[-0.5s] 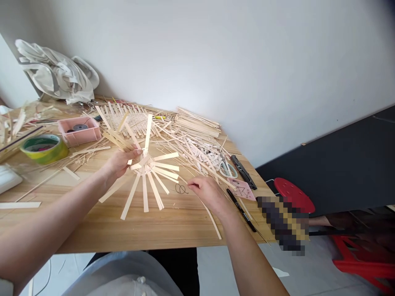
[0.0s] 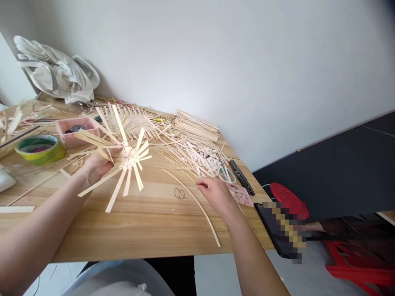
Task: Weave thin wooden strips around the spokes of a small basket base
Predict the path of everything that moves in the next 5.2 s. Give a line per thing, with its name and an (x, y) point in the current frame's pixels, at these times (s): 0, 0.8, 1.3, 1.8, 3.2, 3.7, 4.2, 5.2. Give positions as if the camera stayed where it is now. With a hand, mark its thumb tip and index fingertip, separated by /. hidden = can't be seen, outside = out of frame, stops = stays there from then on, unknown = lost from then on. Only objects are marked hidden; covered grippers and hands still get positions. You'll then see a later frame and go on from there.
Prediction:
woven basket base with spokes: (127, 157) (143, 181) (147, 182) (146, 173) (138, 163) (141, 166) (139, 163) (148, 180)
long thin wooden weaving strip: (198, 201) (170, 161) (160, 173) (198, 163) (231, 224) (187, 183) (194, 190) (215, 187)
left hand: (126, 150)/(124, 146) (146, 166)/(142, 167) (150, 169)/(145, 169) (142, 163)/(139, 163) (133, 154)/(130, 154) (136, 157)/(133, 156) (133, 155)/(130, 155) (146, 166)/(146, 166)
right hand: (199, 184)/(195, 187) (177, 164)/(176, 169) (162, 176)/(162, 179) (196, 171)/(197, 167) (191, 190)/(183, 189) (197, 187)/(186, 184) (197, 184)/(192, 183) (182, 181)/(181, 178)

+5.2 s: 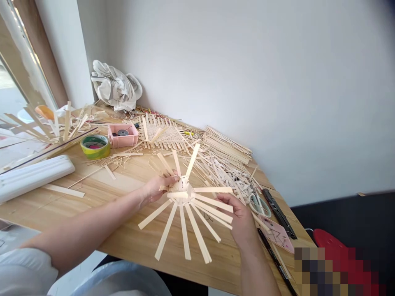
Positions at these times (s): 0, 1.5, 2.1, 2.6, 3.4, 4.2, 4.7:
woven basket base with spokes: (181, 192) (183, 201) (182, 201) (182, 203) (180, 200) (180, 196) (182, 201)
long thin wooden weaving strip: (256, 218) (258, 245) (258, 247) (196, 196) (252, 239) (238, 225) (254, 231)
left hand: (182, 178)/(179, 176) (187, 185)/(184, 185) (187, 186)/(184, 186) (188, 189)/(183, 188) (185, 188)/(180, 184) (184, 183)/(180, 181) (188, 186)/(183, 186)
right hand: (216, 201)/(213, 197) (200, 196)/(193, 193) (200, 196)/(192, 194) (198, 195)/(193, 196) (200, 195)/(195, 195) (218, 197)/(209, 194) (195, 193)/(193, 197)

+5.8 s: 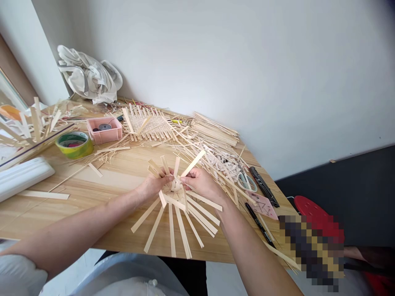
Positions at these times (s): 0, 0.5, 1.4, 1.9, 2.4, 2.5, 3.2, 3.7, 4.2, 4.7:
woven basket base with spokes: (174, 193) (174, 192) (177, 192) (173, 197) (173, 196) (172, 196) (172, 199) (169, 200) stops
long thin wooden weaving strip: (256, 234) (247, 223) (247, 216) (244, 211) (242, 210) (242, 209) (240, 209) (236, 206) (235, 211) (235, 210)
left hand: (177, 176)/(176, 173) (177, 176)/(180, 173) (175, 186)/(181, 178) (168, 178)/(171, 175) (168, 183)/(178, 169) (168, 187)/(182, 180) (170, 182)/(176, 178) (170, 190)/(175, 185) (175, 182)/(172, 179) (172, 188)/(170, 190)
right hand: (181, 179)/(178, 180) (182, 180)/(180, 182) (185, 182)/(182, 184) (181, 186)/(180, 190) (179, 185)/(177, 187) (179, 186)/(176, 187) (179, 187)/(177, 190) (177, 189)/(176, 192) stops

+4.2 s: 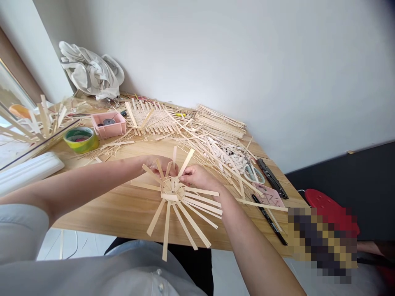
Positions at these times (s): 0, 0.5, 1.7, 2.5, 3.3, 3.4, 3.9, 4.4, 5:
long thin wooden weaving strip: (241, 201) (241, 200) (252, 215) (242, 199) (238, 195) (238, 195) (242, 202) stops
left hand: (179, 174)/(175, 171) (176, 180)/(174, 181) (176, 180)/(172, 182) (174, 182)/(173, 183) stops

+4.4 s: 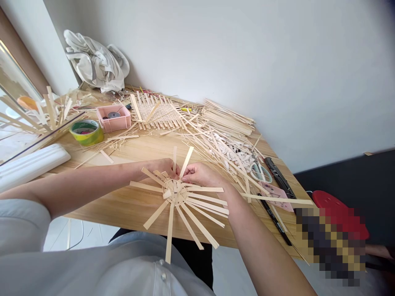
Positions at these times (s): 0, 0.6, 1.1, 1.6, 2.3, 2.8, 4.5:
woven basket base with spokes: (175, 192) (175, 192) (175, 192) (175, 192) (175, 191) (175, 192) (167, 159)
long thin wooden weaving strip: (249, 196) (249, 197) (250, 197) (253, 200) (259, 216) (254, 221) (233, 140)
left hand: (180, 182)/(179, 182) (179, 180)/(177, 180) (178, 181)/(179, 184) (177, 181)/(177, 182) (179, 181)/(178, 181) (178, 181)/(178, 181) (162, 147)/(163, 146)
right hand: (182, 180)/(181, 180) (185, 178)/(184, 181) (185, 181)/(186, 184) (184, 182)/(184, 184) (182, 179)/(183, 183) (181, 181)/(181, 183) (212, 189)/(206, 193)

